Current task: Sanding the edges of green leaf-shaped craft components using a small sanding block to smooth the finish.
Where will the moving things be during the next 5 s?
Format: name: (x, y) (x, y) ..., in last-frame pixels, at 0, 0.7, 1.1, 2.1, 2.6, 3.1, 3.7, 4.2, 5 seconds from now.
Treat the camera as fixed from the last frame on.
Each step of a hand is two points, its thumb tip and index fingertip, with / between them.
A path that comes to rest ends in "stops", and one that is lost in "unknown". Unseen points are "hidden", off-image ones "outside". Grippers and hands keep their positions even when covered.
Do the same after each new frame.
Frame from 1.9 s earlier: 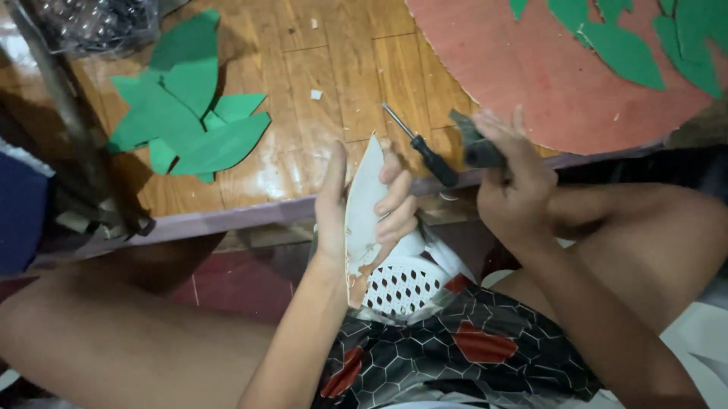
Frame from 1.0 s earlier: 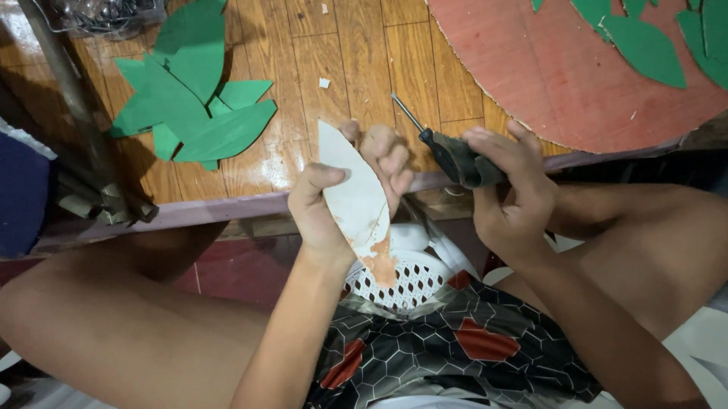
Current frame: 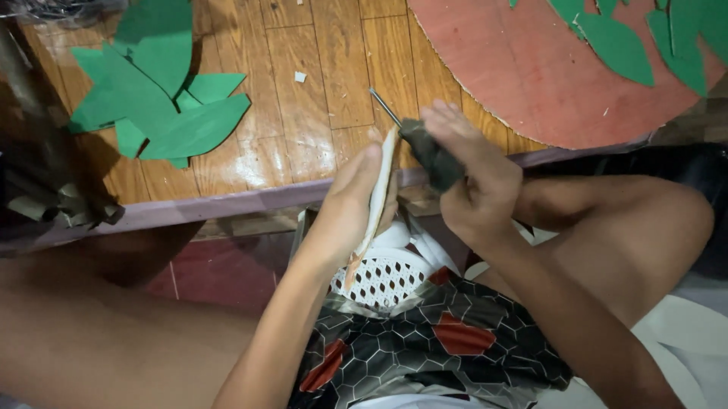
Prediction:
white leaf-shaped cutout with orange tip: (377, 202) (391, 233) (411, 184) (395, 238) (392, 234) (391, 234) (397, 232) (415, 187) (404, 248)
dark folded sandpaper: (433, 156) (408, 195) (393, 250) (411, 213) (419, 199) (408, 202) (417, 188) (399, 247) (416, 219)
left hand: (368, 144)/(395, 179) (406, 173)/(425, 204) (397, 173)/(419, 193) (402, 183)/(422, 206) (397, 180)/(414, 212) (390, 181)/(415, 193) (406, 177)/(425, 202) (404, 190)/(426, 184) (415, 185)/(411, 223)
right hand: (433, 151)/(419, 126) (419, 202)/(402, 174) (403, 218)/(397, 194) (415, 201)/(397, 188) (427, 213)/(415, 167) (403, 193)/(408, 168) (424, 201)/(402, 171) (422, 203)/(412, 187) (443, 236)/(407, 194)

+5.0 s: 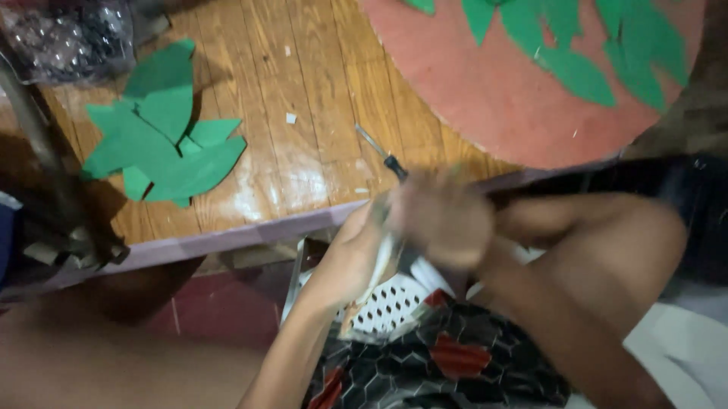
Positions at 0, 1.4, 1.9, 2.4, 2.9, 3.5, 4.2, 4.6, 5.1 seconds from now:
white leaf-shaped cutout with orange tip: (382, 259) (364, 247) (373, 255) (361, 252) (362, 246) (364, 247) (373, 213) (368, 224) (374, 206)
dark folded sandpaper: (396, 233) (467, 160) (405, 211) (385, 241) (438, 164) (396, 188) (355, 264) (358, 272) (365, 256)
left hand: (389, 201)/(387, 236) (378, 220)/(386, 232) (372, 204)/(400, 217) (354, 192)/(380, 209) (353, 197)/(379, 217) (363, 192)/(390, 197) (360, 195)/(375, 212) (364, 193)/(378, 217) (363, 198)/(377, 219)
right hand: (421, 246)/(386, 210) (495, 154)/(461, 129) (423, 245)/(393, 193) (379, 231)/(362, 231) (457, 158)/(426, 140) (398, 204)/(402, 166) (369, 249)/(358, 227) (375, 253)/(368, 259) (387, 246)/(365, 242)

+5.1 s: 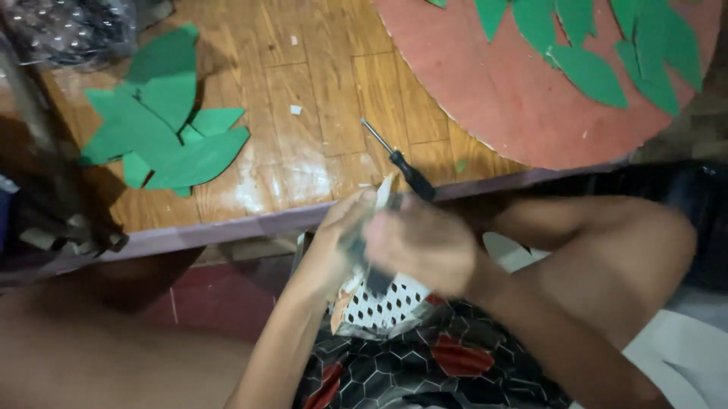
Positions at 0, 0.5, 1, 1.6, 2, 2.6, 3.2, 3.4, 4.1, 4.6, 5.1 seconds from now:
white leaf-shaped cutout with orange tip: (380, 202) (370, 244) (377, 236) (370, 253) (375, 251) (364, 247) (374, 244) (373, 216) (368, 232) (363, 239) (362, 234)
dark folded sandpaper: (369, 254) (390, 193) (367, 290) (371, 217) (383, 215) (370, 290) (389, 213) (368, 246) (363, 299) (455, 174) (405, 200)
left hand: (368, 194)/(383, 216) (370, 191)/(382, 211) (371, 204)/(388, 211) (370, 191)/(382, 200) (369, 190)/(381, 211) (357, 189)/(371, 211) (365, 182)/(384, 202) (368, 184)/(383, 202) (362, 181)/(379, 201) (363, 177)/(365, 210) (352, 175)/(365, 200)
right hand: (391, 244)/(369, 240) (402, 222)/(380, 192) (378, 282)/(365, 276) (406, 246)/(375, 218) (394, 227)/(377, 213) (370, 297)/(355, 300) (401, 212)/(386, 204) (388, 247)/(373, 243) (377, 326)/(364, 324) (451, 192)/(461, 160) (410, 215)/(414, 192)

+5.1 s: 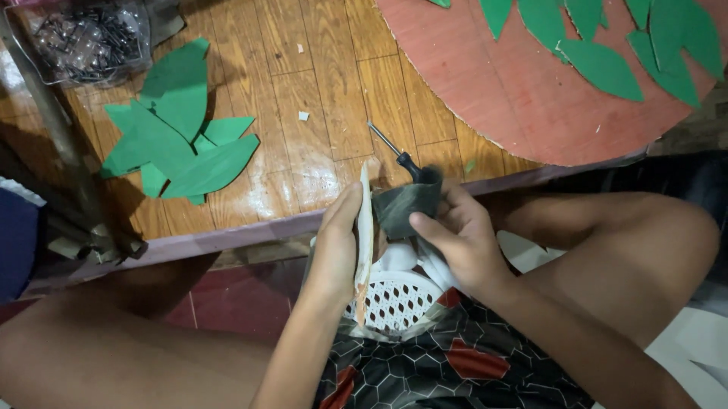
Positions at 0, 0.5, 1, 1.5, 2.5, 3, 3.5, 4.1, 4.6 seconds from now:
dark folded sandpaper: (407, 206) (402, 204) (403, 209) (400, 215) (394, 209) (395, 211) (390, 208) (402, 225) (401, 225)
left hand: (354, 182)/(367, 206) (375, 185)/(383, 202) (380, 191)/(384, 209) (379, 186)/(382, 200) (376, 188)/(378, 198) (376, 193)/(376, 204) (370, 187)/(373, 196) (383, 200)/(383, 213) (386, 201)/(383, 215)
right hand: (412, 220)/(416, 197) (407, 213)/(401, 200) (404, 212)/(405, 195) (405, 214)/(395, 211) (420, 221)/(411, 220) (407, 220)/(403, 217) (404, 228)/(402, 219) (414, 217)/(408, 215) (417, 209)/(411, 201)

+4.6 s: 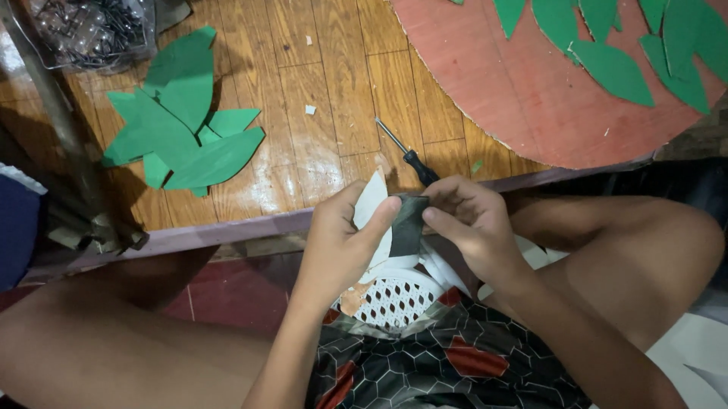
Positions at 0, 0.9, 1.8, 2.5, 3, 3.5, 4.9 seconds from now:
white leaf-shaped cutout with orange tip: (374, 239) (377, 232) (372, 274) (372, 261) (369, 265) (356, 219) (349, 206)
dark folded sandpaper: (408, 225) (443, 184) (364, 245) (364, 225) (363, 237) (489, 200) (408, 252)
left hand: (395, 200)/(391, 215) (372, 174)/(388, 189) (378, 170)/(388, 196) (386, 176)/(387, 207) (386, 177)/(378, 211) (336, 165)/(346, 166) (325, 147)/(339, 167)
right hand: (424, 209)/(419, 201) (460, 203)/(461, 182) (369, 256)/(352, 244) (384, 249)/(368, 240) (393, 243)/(363, 236) (492, 196)/(460, 171) (379, 253)/(383, 272)

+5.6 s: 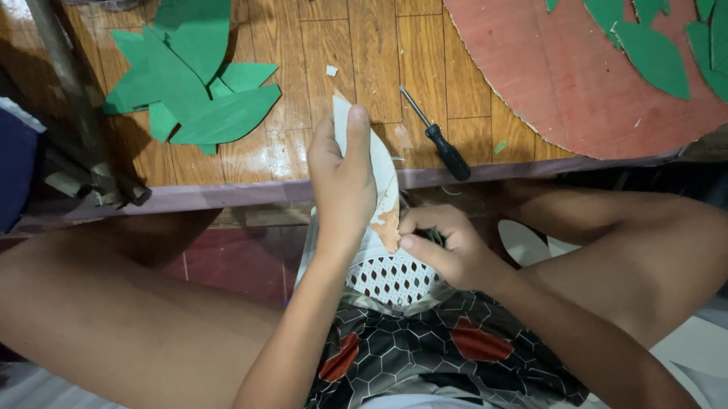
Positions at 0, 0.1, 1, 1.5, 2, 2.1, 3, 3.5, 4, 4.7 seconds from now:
white leaf-shaped cutout with orange tip: (378, 174) (378, 174) (381, 172) (380, 173) (385, 176) (388, 179) (389, 183) (381, 198) (390, 198) (399, 181)
dark folded sandpaper: (429, 236) (429, 232) (427, 234) (438, 240) (433, 235) (435, 239) (430, 241) (546, 157) (431, 177) (382, 218)
left hand: (360, 111)/(369, 120) (359, 109)/(368, 122) (366, 109)/(369, 118) (359, 117)/(367, 127) (367, 116)/(372, 138) (371, 115)/(375, 138) (369, 124)/(379, 149) (370, 130)/(384, 154) (390, 132)/(401, 168) (384, 155)/(402, 176)
right hand: (403, 231)/(406, 253) (410, 229)/(406, 247) (402, 230)/(400, 238) (404, 243)/(401, 247) (408, 229)/(402, 248) (406, 230)/(401, 249) (400, 253)/(407, 253) (561, 156)/(555, 127) (440, 193)/(419, 186) (383, 236)/(364, 236)

